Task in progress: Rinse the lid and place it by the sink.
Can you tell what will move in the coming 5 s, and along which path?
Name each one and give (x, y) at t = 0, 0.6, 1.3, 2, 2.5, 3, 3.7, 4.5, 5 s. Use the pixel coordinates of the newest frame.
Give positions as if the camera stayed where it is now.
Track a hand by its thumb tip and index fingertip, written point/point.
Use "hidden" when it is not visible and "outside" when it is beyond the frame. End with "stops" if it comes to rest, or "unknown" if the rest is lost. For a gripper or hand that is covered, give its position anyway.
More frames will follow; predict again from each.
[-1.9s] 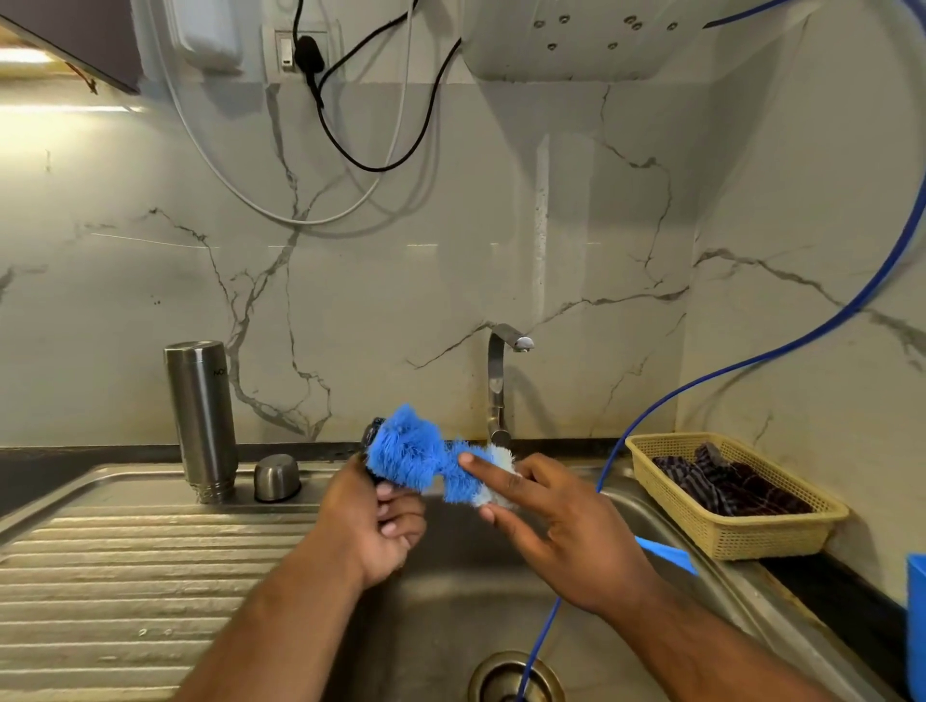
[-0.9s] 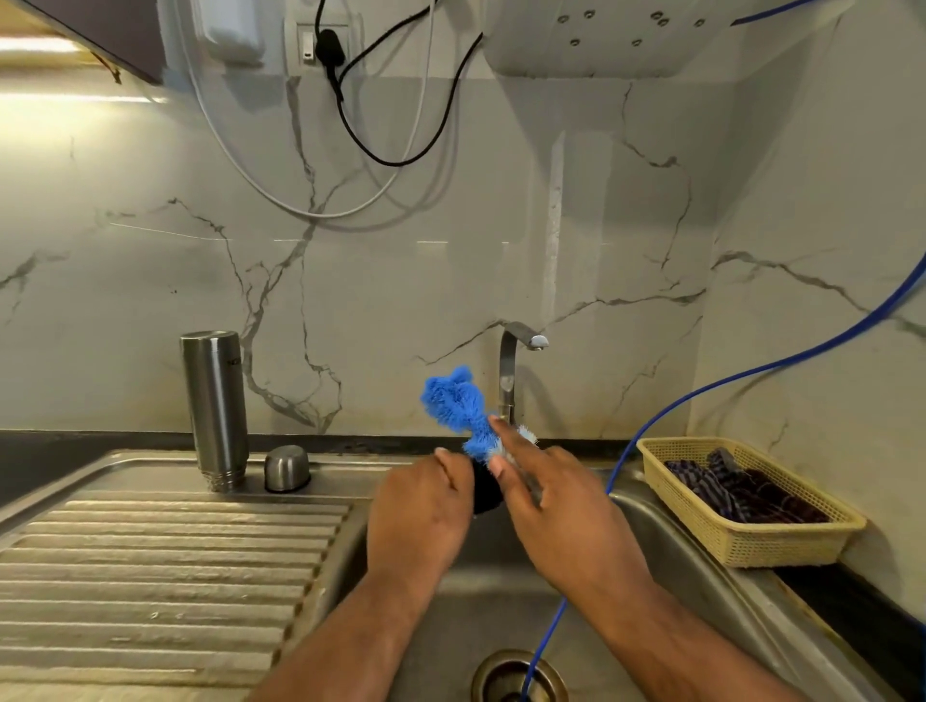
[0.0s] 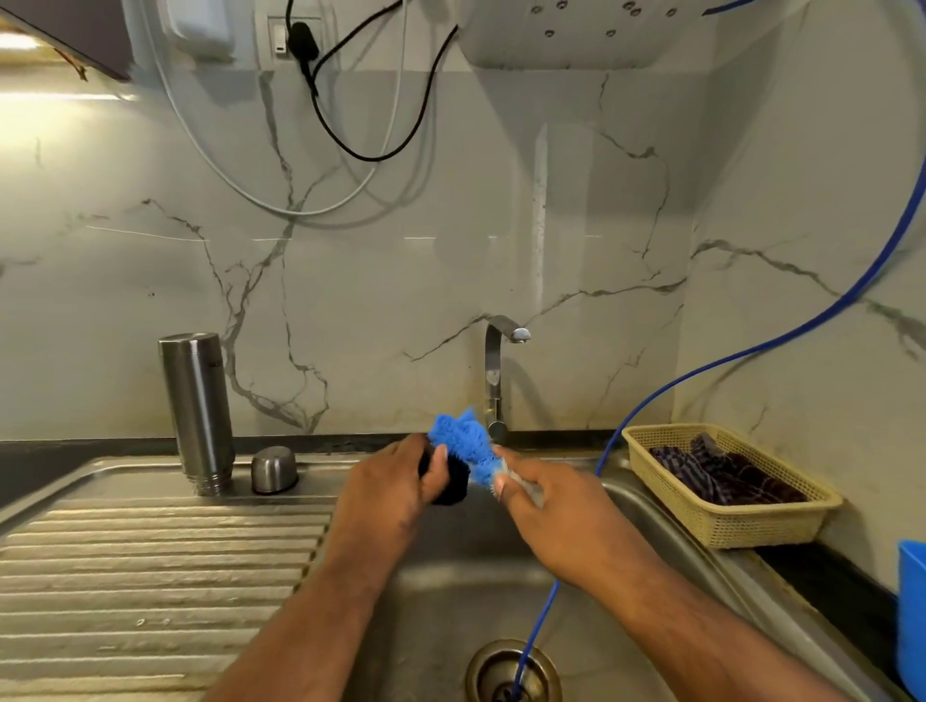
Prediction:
black flask lid: (449, 478) (501, 484) (469, 425) (482, 434) (419, 435) (408, 441) (421, 415) (397, 400) (411, 428)
blue and white bottle brush: (515, 483) (544, 468) (516, 516) (521, 513) (506, 477) (520, 469) (524, 450) (513, 445) (517, 467)
left hand: (449, 447)/(427, 468) (501, 505)/(500, 452) (468, 451)/(459, 425) (475, 445)/(471, 442) (406, 422)/(413, 409) (386, 416)/(419, 414) (411, 406)/(420, 399) (395, 403)/(391, 387) (379, 404)/(429, 410)
right hand: (498, 469)/(500, 437) (525, 452)/(521, 419) (495, 465)/(474, 479) (503, 470)/(491, 460) (484, 461)/(484, 412) (487, 465)/(482, 417) (497, 454)/(494, 406) (491, 459)/(485, 412) (488, 465)/(480, 421)

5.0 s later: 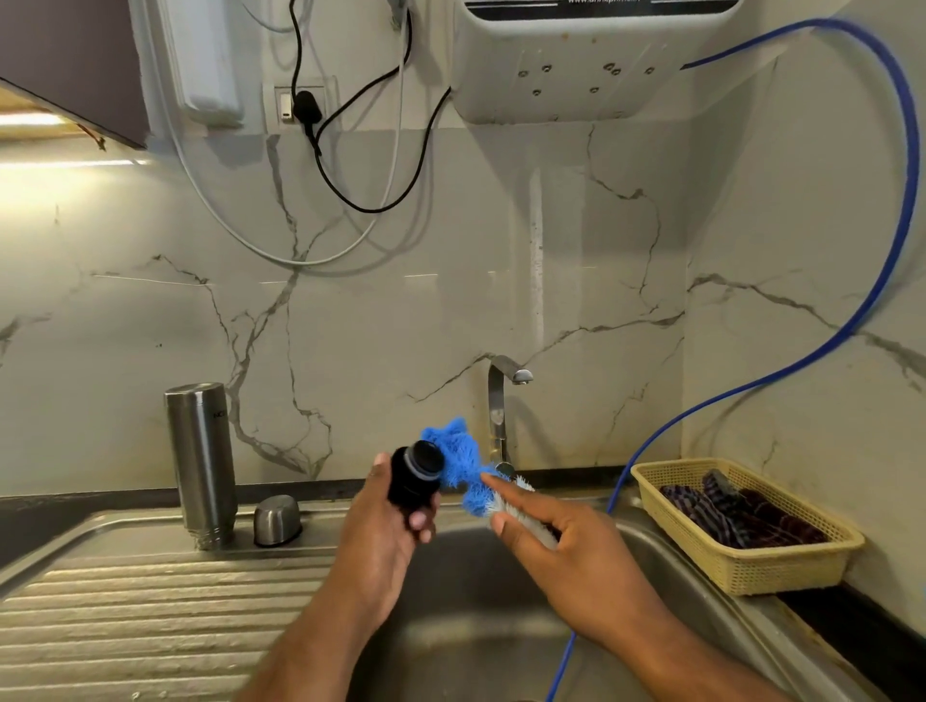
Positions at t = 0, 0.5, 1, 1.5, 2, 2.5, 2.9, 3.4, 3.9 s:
black flask lid: (415, 476) (444, 538) (409, 515) (446, 477) (443, 473) (448, 479) (444, 469) (465, 477) (527, 575)
blue and white bottle brush: (524, 517) (519, 513) (511, 521) (519, 554) (528, 505) (512, 522) (517, 520) (517, 518) (642, 565)
left hand: (382, 453)/(432, 457) (443, 502)/(468, 571) (399, 486)/(439, 523) (476, 494)/(433, 458) (471, 487)/(435, 451) (473, 493)/(452, 455) (463, 483)/(439, 441) (485, 496)/(475, 448) (518, 604)/(557, 548)
right hand: (494, 515)/(484, 469) (493, 536)/(472, 481) (489, 534)/(469, 492) (502, 503)/(486, 470) (503, 501)/(510, 427) (488, 511)/(490, 439) (493, 506)/(497, 437) (503, 501)/(510, 429) (583, 554)/(596, 592)

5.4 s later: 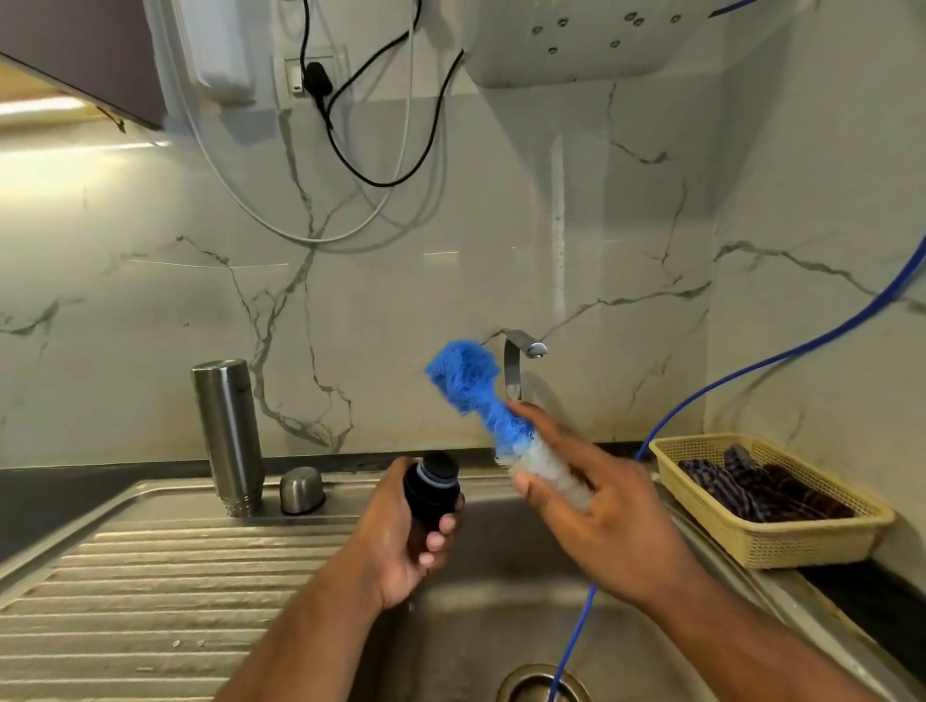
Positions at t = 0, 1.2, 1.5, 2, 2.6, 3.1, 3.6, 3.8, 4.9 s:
black flask lid: (433, 489) (416, 479) (419, 483) (433, 486) (432, 488) (482, 501) (477, 495) (453, 489) (464, 498)
blue and white bottle brush: (547, 469) (493, 516) (493, 522) (492, 516) (498, 520) (509, 486) (514, 469) (505, 478) (489, 484)
left hand: (418, 460)/(456, 503) (392, 451)/(435, 472) (384, 456)/(421, 473) (398, 453)/(439, 476) (408, 453)/(443, 483) (454, 466)/(487, 502) (441, 455)/(476, 490) (433, 450)/(460, 480) (431, 453)/(458, 488)
right hand: (520, 479)/(512, 404) (494, 522)/(444, 462) (494, 529)/(445, 471) (491, 523)/(447, 451) (493, 529)/(477, 433) (522, 527)/(511, 404) (533, 519)/(500, 396) (524, 537)/(488, 412) (512, 538)/(478, 409)

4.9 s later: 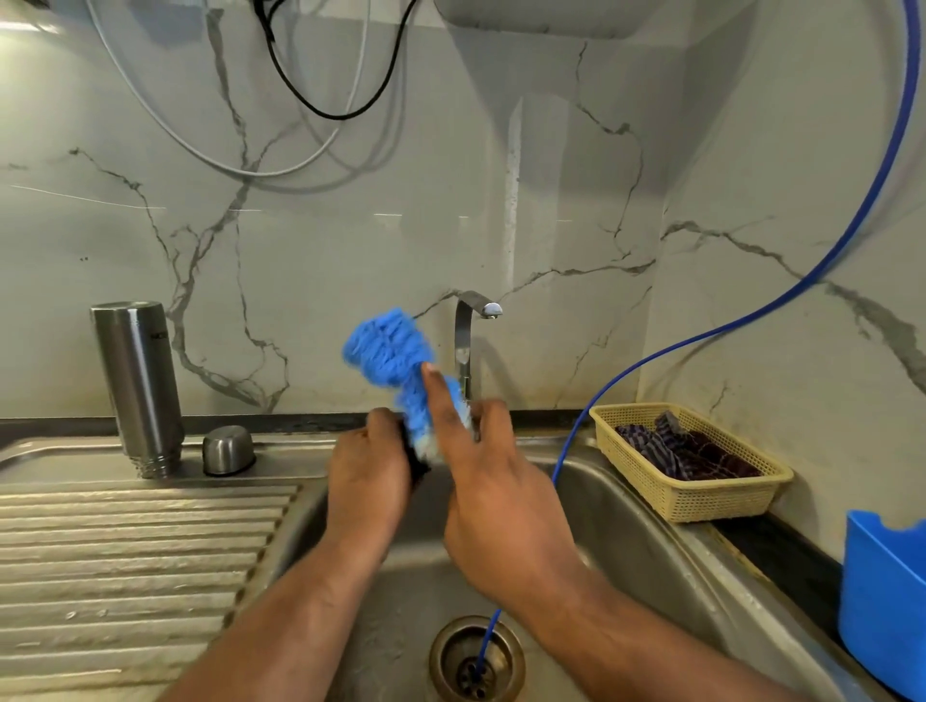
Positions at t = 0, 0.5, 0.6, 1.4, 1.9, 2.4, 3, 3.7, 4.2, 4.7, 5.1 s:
black flask lid: (412, 456) (408, 430) (403, 433) (393, 431) (423, 449) (440, 446) (430, 453) (488, 437) (579, 443) (615, 516) (599, 513)
blue and white bottle brush: (441, 440) (459, 442) (452, 435) (462, 432) (461, 422) (476, 413) (525, 526) (606, 354) outside outside outside
left hand: (379, 409)/(406, 445) (378, 393)/(399, 434) (372, 397)/(393, 439) (364, 394)/(385, 431) (386, 406)/(414, 453) (401, 402)/(428, 445) (465, 454)/(436, 434) (524, 433)/(495, 445) (631, 454)/(585, 445) (655, 548)/(621, 491) (639, 541)/(603, 487)
right hand: (461, 494)/(434, 361) (472, 484)/(471, 356) (466, 488)/(458, 359) (457, 500)/(438, 368) (469, 485)/(449, 353) (490, 467)/(465, 350) (532, 542)/(519, 496) (584, 355)/(621, 327) outside/(890, 283) outside/(917, 461) outside/(882, 485)

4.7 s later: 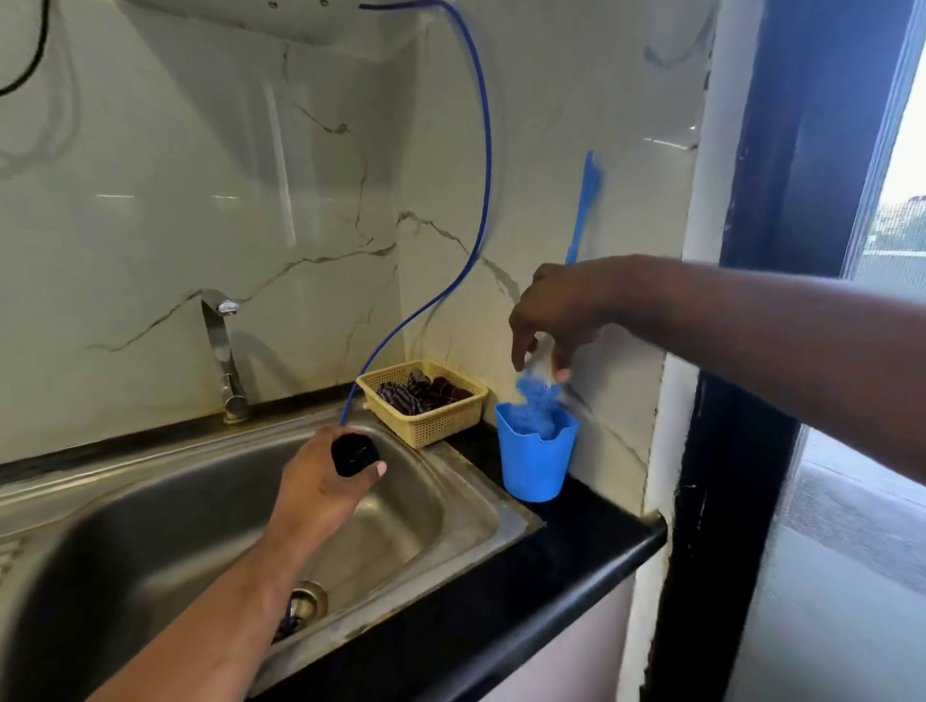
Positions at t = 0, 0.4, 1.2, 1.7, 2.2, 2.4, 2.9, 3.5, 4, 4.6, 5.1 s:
black flask lid: (354, 453) (345, 455) (222, 447) (274, 468) (271, 467) (272, 467) (268, 466) (260, 453) (255, 452) (251, 440) (256, 432)
blue and white bottle brush: (548, 344) (550, 372) (553, 373) (553, 373) hidden hidden hidden hidden hidden hidden hidden
left hand: (384, 466)/(359, 434) (375, 465)/(348, 435) (228, 463)/(195, 423) (222, 436)/(237, 392) (235, 404)/(241, 377) (232, 401)/(239, 378) (225, 403)/(237, 380) (240, 436)/(261, 452) (250, 450)/(262, 430) (254, 459)/(247, 457) (249, 436)/(263, 436)
right hand: (560, 380)/(516, 365) (561, 410)/(509, 383) (199, 465)/(212, 443) (261, 451)/(267, 454) (258, 448)/(268, 452) (259, 447)/(268, 450) (260, 444)/(270, 444) (246, 466)/(249, 437) (257, 438)/(253, 447) (248, 444)/(247, 414) (241, 421)/(250, 408)

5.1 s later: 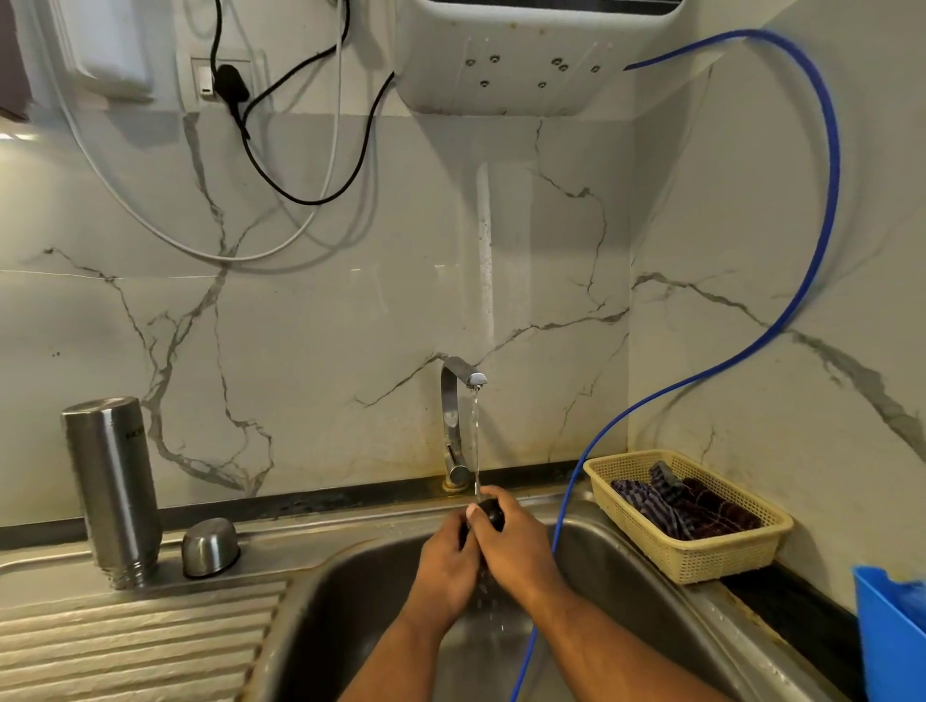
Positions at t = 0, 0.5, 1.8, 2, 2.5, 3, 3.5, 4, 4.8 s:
black flask lid: (485, 518) (464, 524) (479, 525) (478, 524) (468, 528) (471, 513) (471, 532) (471, 522) (477, 529)
left hand: (478, 522)/(491, 525) (435, 507)/(471, 532) (471, 488)/(484, 496) (486, 504)/(490, 506) (474, 534)/(472, 505) (477, 513)/(474, 483) (470, 508)/(467, 505) (472, 498)/(466, 495) (440, 553)/(445, 529)
right hand: (472, 503)/(478, 487) (446, 516)/(456, 488) (486, 484)/(475, 492) (499, 487)/(482, 509) (474, 505)/(466, 512) (490, 496)/(469, 517) (480, 491)/(464, 514) (487, 488)/(469, 528) (460, 546)/(477, 501)

